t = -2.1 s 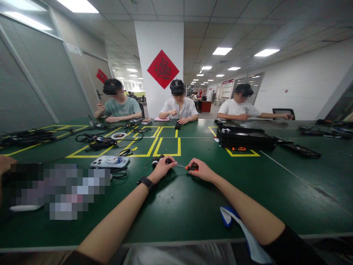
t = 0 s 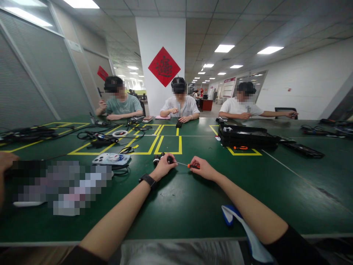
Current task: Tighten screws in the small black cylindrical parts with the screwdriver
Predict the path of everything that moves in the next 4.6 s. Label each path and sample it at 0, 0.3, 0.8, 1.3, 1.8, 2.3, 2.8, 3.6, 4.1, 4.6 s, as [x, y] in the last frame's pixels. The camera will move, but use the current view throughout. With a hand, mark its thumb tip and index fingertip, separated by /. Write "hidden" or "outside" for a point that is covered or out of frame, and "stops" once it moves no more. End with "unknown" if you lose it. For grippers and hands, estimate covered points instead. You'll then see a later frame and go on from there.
small black cylindrical part: [170, 160] [170, 160] [170, 159] [170, 159] [172, 160] [173, 157] [177, 156] [180, 169] stops
elongated black attachment piece: hidden hidden hidden hidden hidden hidden [182, 159] [272, 158] [268, 156] [272, 156]
left hand: [178, 164]/[175, 160] [178, 164]/[175, 160] [178, 164]/[176, 159] [177, 164]/[176, 159] [176, 165]/[176, 156] [177, 154]/[176, 150] [178, 154]/[180, 150] [187, 170]/[186, 167] [186, 170]/[186, 169] [184, 168]/[184, 168]
right hand: [191, 170]/[191, 166] [192, 170]/[192, 166] [194, 169]/[194, 165] [197, 169]/[196, 166] [192, 166]/[189, 158] [179, 172]/[177, 157] [182, 165]/[179, 154] [268, 162]/[277, 157] [266, 159]/[271, 155] [274, 160]/[275, 155]

